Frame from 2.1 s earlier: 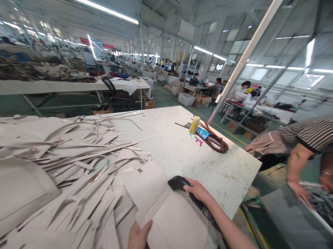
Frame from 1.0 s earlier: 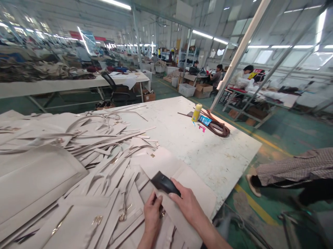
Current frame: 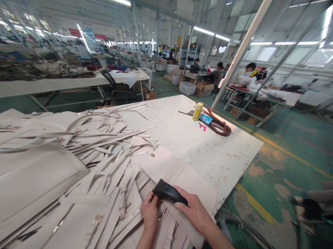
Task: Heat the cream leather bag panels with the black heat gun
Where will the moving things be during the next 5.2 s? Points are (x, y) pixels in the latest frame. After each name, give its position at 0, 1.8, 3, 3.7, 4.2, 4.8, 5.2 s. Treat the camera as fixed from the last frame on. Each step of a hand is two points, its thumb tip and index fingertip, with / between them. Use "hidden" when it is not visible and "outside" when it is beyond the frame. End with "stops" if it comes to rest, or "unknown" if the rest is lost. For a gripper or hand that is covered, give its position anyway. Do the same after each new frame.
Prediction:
black heat gun: (169, 194) (183, 192) (222, 172) (199, 152) (203, 157) (197, 170) (204, 175)
cream leather panel with pocket: (176, 185) hidden (171, 175) (178, 164) (177, 166) (175, 182) (178, 181)
right hand: (176, 204)/(173, 186) (191, 206)/(188, 190) (229, 183)/(227, 174) (203, 159)/(202, 157) (207, 165)/(204, 161) (202, 172)/(200, 164) (209, 179)/(208, 173)

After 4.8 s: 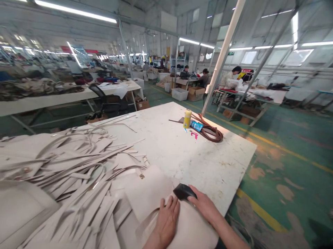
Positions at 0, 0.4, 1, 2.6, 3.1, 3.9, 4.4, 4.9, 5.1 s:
black heat gun: (186, 193) (195, 198) (209, 215) (156, 223) (149, 215) (186, 226) (148, 211) (157, 201) (184, 213)
cream leather panel with pocket: (165, 207) (168, 208) (29, 148) (43, 178) stops
left hand: (173, 214)/(180, 202) (158, 194)/(162, 194) (10, 137)/outside outside unknown
right hand: (191, 197)/(190, 185) (200, 203)/(200, 193) (215, 224)/(214, 214) (159, 235)/(160, 218) (150, 224)/(155, 216) (191, 240)/(190, 222) (153, 222)/(153, 214) (159, 209)/(161, 200) (189, 226)/(191, 212)

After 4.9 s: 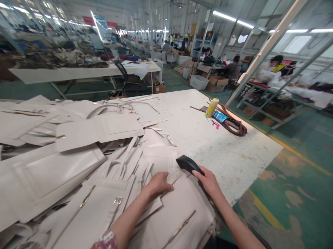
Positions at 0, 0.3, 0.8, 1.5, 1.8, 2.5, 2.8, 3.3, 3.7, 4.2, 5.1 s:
black heat gun: (190, 166) (213, 180) (218, 188) (218, 205) (220, 222) (224, 218) (223, 209) (193, 191) (203, 171) (218, 197) (228, 230)
cream leather panel with zipper and strap: (177, 211) (183, 202) (195, 168) (191, 167) (194, 170) (195, 168) (196, 171) (198, 176) (195, 183) (199, 177) (188, 186)
left hand: (171, 186)/(172, 181) (177, 175)/(176, 173) (191, 149)/(188, 148) (171, 175)/(171, 169) (172, 182)/(171, 171) (173, 182)/(172, 172) (175, 184)/(174, 173) (179, 191)/(177, 179) (174, 187)/(175, 173) (176, 185)/(180, 180) (186, 216)/(192, 208)
right hand: (194, 172)/(193, 167) (220, 189)/(218, 181) (225, 200)/(224, 188) (225, 214)/(223, 204) (226, 231)/(223, 217) (233, 232)/(230, 218) (231, 224)/(229, 208) (198, 198)/(194, 186) (207, 178)/(205, 171) (227, 211)/(223, 199) outside/(234, 224)

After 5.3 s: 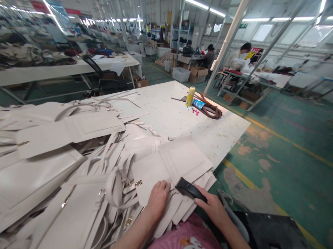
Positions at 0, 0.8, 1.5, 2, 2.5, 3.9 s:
black heat gun: (191, 190) (199, 183) (194, 188) (195, 187) (204, 176) (198, 142)
left hand: (166, 192)/(171, 187) (175, 184)/(182, 178) (177, 178)/(181, 182) (179, 176)/(181, 179) (178, 181)/(178, 185) (196, 183)/(203, 166)
right hand: (197, 200)/(194, 186) (204, 194)/(203, 182) (198, 200)/(199, 187) (200, 196)/(200, 184) (209, 186)/(209, 177) (202, 145)/(200, 143)

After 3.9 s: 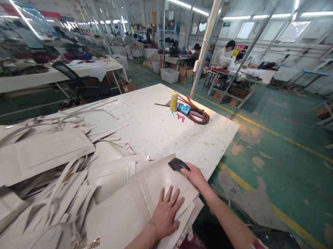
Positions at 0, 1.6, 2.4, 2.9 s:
black heat gun: (179, 165) hidden (155, 189) (130, 184)
cream leather panel with zipper and strap: (143, 206) (160, 190) (140, 210) (141, 214)
left hand: (176, 224)/(185, 198) (165, 158)/(171, 153) (128, 190)/(132, 190) (129, 193)/(131, 191)

